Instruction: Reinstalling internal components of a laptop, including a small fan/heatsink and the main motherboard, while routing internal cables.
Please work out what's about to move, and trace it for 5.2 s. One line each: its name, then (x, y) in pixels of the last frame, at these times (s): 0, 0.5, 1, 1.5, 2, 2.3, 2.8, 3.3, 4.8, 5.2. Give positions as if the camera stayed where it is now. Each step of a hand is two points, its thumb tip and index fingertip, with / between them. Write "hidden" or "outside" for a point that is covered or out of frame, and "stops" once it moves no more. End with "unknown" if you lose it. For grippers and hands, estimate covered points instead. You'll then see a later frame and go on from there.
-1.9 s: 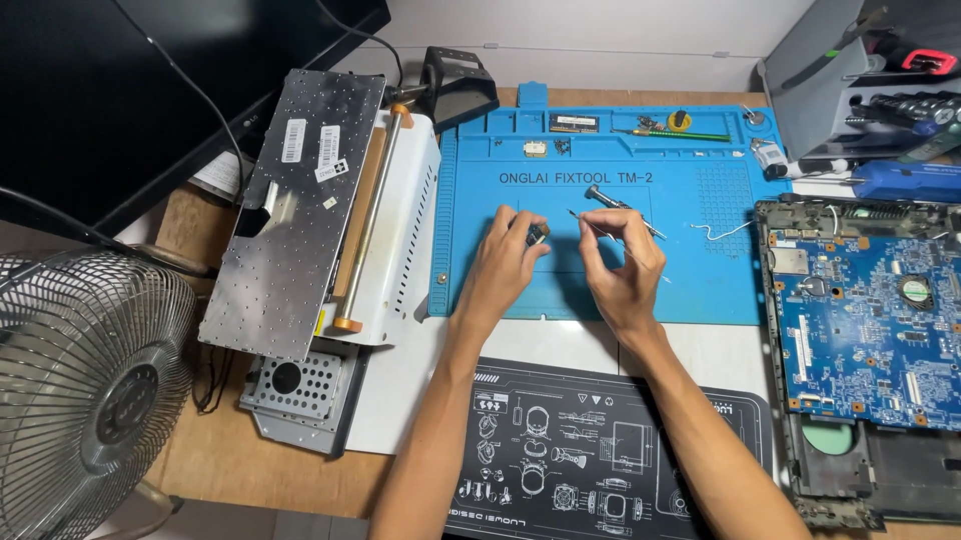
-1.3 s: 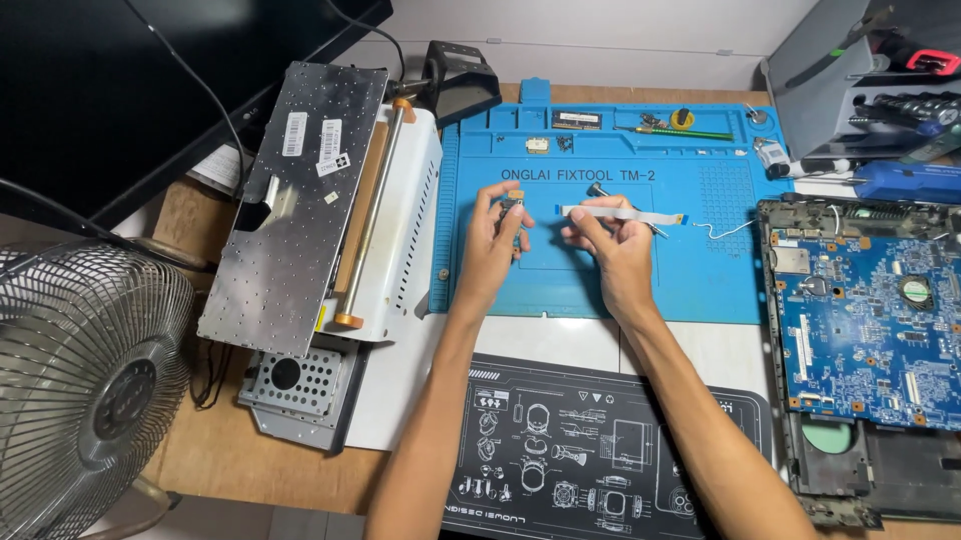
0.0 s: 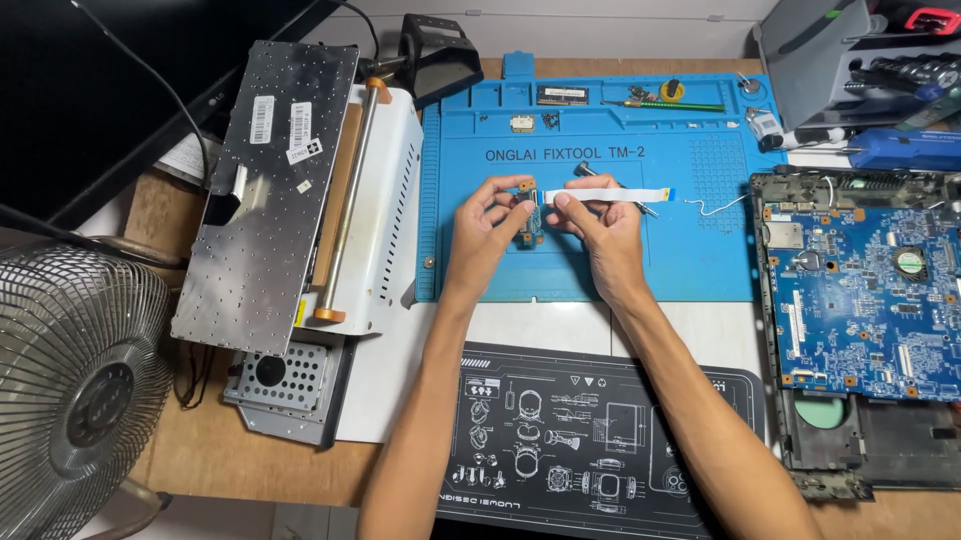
small blue circuit board: (529, 214) (528, 214) (529, 216) (527, 218) (524, 223) (523, 226) (516, 214) (479, 194) (478, 176) (455, 250)
white ribbon cable: (608, 195) (607, 196) (606, 198) (602, 197) (601, 199) (599, 200) (594, 199) (547, 203) (527, 203) (507, 246)
left hand: (532, 205)/(530, 176) (533, 206)/(530, 179) (533, 205)/(530, 178) (533, 205)/(530, 181) (532, 210)/(526, 189) (535, 213)/(528, 193) (526, 202)/(521, 182) (491, 192)/(471, 157) (475, 193)/(464, 155) (450, 265)/(438, 238)
right hand: (560, 197)/(570, 186) (557, 199)/(567, 188) (555, 199)/(563, 190) (552, 201)/(560, 191) (549, 205)/(556, 194) (546, 206)/(553, 195) (548, 204)/(553, 191) (576, 189)/(584, 181) (538, 220)/(540, 207) (517, 246)/(519, 236)

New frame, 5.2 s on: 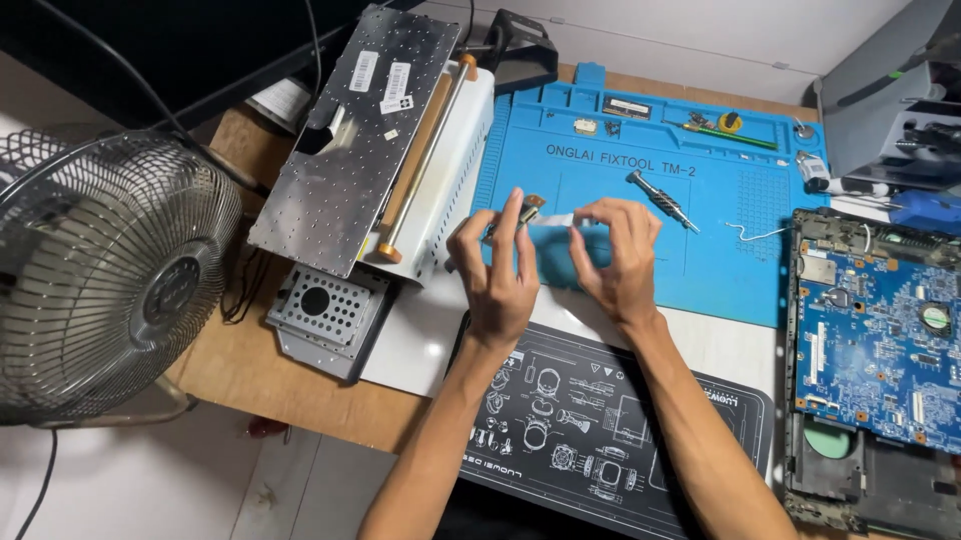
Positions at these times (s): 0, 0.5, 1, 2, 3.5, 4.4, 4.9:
small blue circuit board: (524, 212) (320, 337) (295, 298) stops
white ribbon cable: (568, 220) (383, 331) (353, 301) (362, 299) stops
black and silver precision screwdriver: (661, 198) (661, 198) (661, 198) (661, 198) (647, 176) (627, 171) (627, 175)
left hand: (515, 225)/(514, 195) (331, 340)/(307, 313) (302, 301)/(293, 297) (522, 537)/(622, 508) (614, 178)/(614, 185) (617, 178)/(621, 185) (633, 176)/(642, 174)
right hand: (572, 226)/(578, 216) (414, 345)/(410, 338) (379, 329)/(373, 318) (572, 213)/(568, 199) (650, 181)/(644, 175) (632, 183)/(633, 164) (645, 185)/(642, 152)

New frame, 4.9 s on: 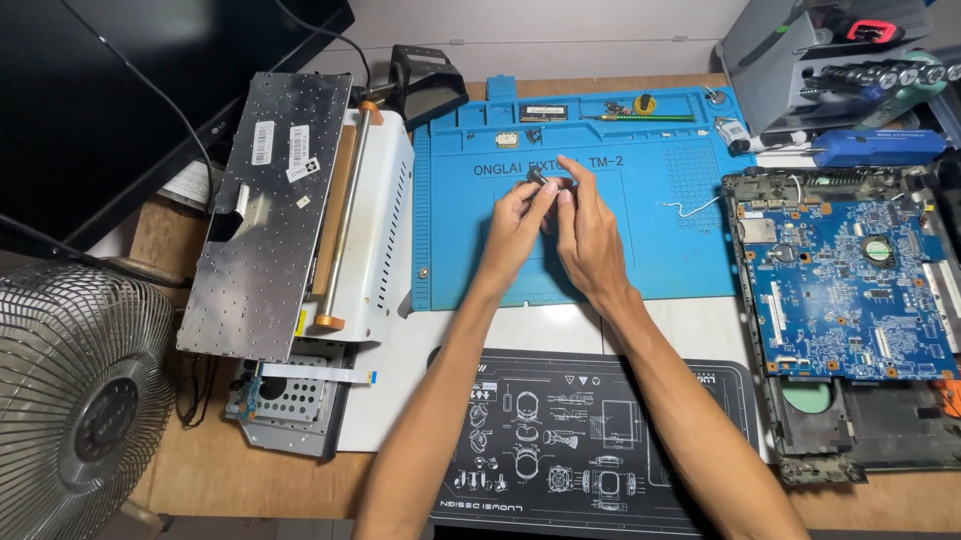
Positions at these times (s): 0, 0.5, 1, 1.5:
black and silver precision screwdriver: (553, 183) (532, 185) (521, 182) (529, 186)
left hand: (557, 184)/(566, 178) (520, 171)/(541, 171) (506, 168)/(525, 166) (523, 171)/(543, 167)
right hand: (568, 193)/(557, 161) (540, 203)/(543, 168) (540, 208)/(536, 173) (539, 212)/(544, 182)

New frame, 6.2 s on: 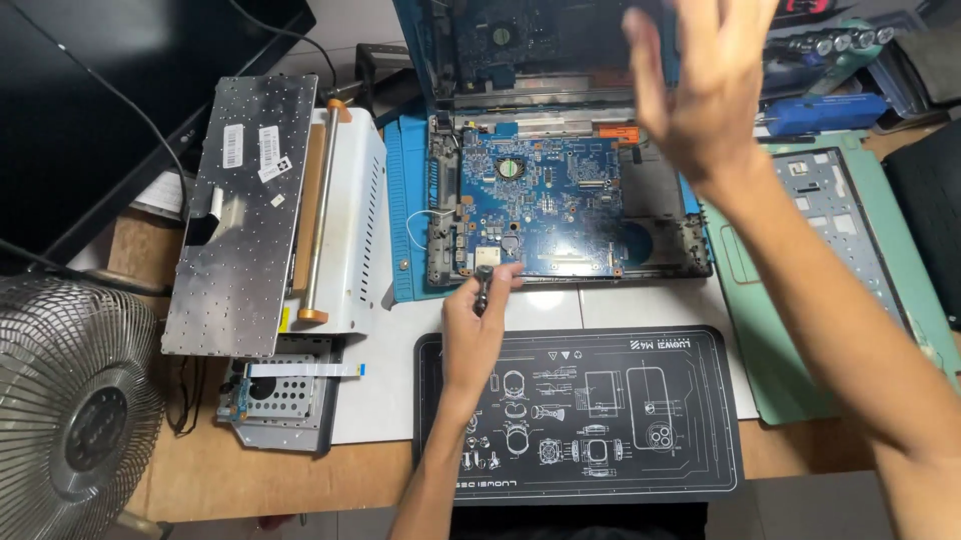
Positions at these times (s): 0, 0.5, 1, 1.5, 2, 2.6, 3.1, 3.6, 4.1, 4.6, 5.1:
black and silver precision screwdriver: (482, 291) (457, 241) (458, 241) (466, 241) (465, 236) (506, 180) (573, 165) (568, 169) (857, 215) stops
blue laptop motherboard: (542, 204) (544, 202) (548, 199) (557, 202) (577, 195) (582, 194) (587, 198) (586, 197) (583, 193) (668, 192) (821, 243)
left hand: (505, 268)/(523, 274) (468, 233)/(460, 227) (474, 235)/(461, 227) (484, 242)/(476, 229) (492, 227)/(498, 213) (519, 206)/(525, 184) (555, 192)/(594, 164) (561, 183)/(593, 164) (494, 188)/(494, 164) (492, 212)/(483, 187) (496, 217)/(484, 192)

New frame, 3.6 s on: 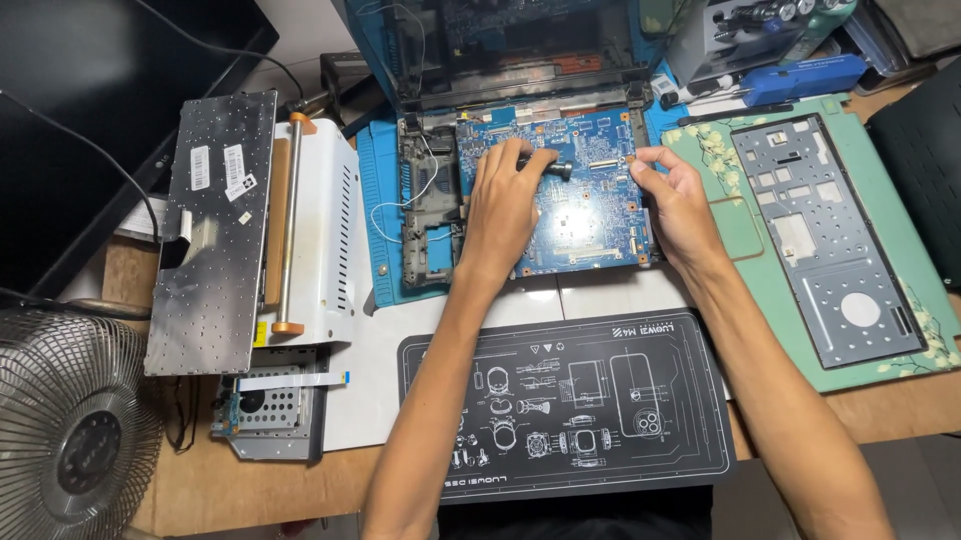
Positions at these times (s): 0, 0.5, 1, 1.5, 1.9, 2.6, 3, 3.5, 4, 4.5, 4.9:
black and silver precision screwdriver: (539, 164) (831, 187) stops
blue laptop motherboard: (554, 192) (554, 187) (638, 180) (801, 219) (816, 221) (818, 220) (805, 220) stops
thin white wire: (386, 204) (386, 204) (386, 204) (386, 204) (386, 204) (386, 204) (386, 204) (386, 204) (386, 204) (405, 195) (402, 185)
left hand: (523, 180)/(553, 159) (452, 192)/(452, 167) (455, 215)/(446, 191) (460, 220)/(447, 195) (450, 222)/(437, 196) (440, 222)/(436, 217) (438, 225)/(435, 214) (430, 227)/(425, 208) (414, 227)/(407, 211) (404, 220)/(387, 207) (390, 223)/(377, 184)
right hand: (638, 167)/(631, 161) (646, 162)/(638, 156) (748, 175)/(741, 164) (889, 272)/(901, 264) (897, 277)/(910, 268) (903, 279)/(947, 270) (644, 240)/(654, 207) (448, 207)/(440, 196) (447, 206)/(425, 189) (454, 204)/(423, 170) (446, 202)/(420, 155)

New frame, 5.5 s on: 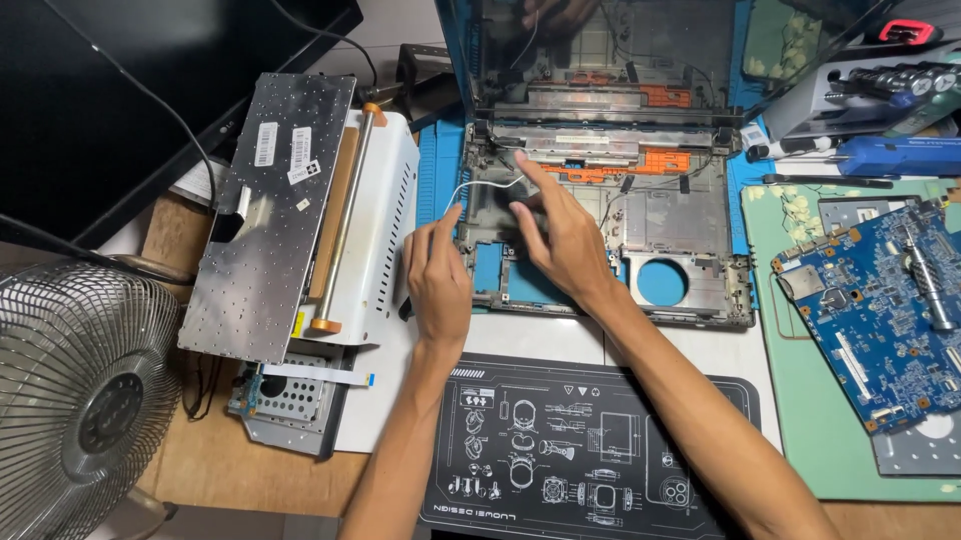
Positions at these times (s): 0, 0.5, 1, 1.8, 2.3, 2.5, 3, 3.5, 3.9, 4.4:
thin white wire: (480, 183) (469, 173) (502, 178) (498, 256) (514, 261) (522, 263) (525, 257) (527, 257) (531, 258) (545, 261)
left hand: (443, 236)/(459, 204) (435, 230)/(453, 219) (473, 257)/(479, 246) (466, 123)/(448, 101) (468, 109)/(471, 117) (462, 124)/(447, 103) (486, 150)/(469, 156) (516, 174)/(512, 162) (466, 169)/(484, 158) (460, 183)/(478, 168)
right hand: (516, 207)/(514, 156) (512, 216)/(502, 176) (523, 201)/(523, 191) (515, 216)/(529, 228) (524, 211)/(541, 233) (524, 216)/(546, 243) (531, 208)/(543, 227) (545, 206)/(535, 187) (545, 207)/(539, 188) (555, 209)/(542, 184)

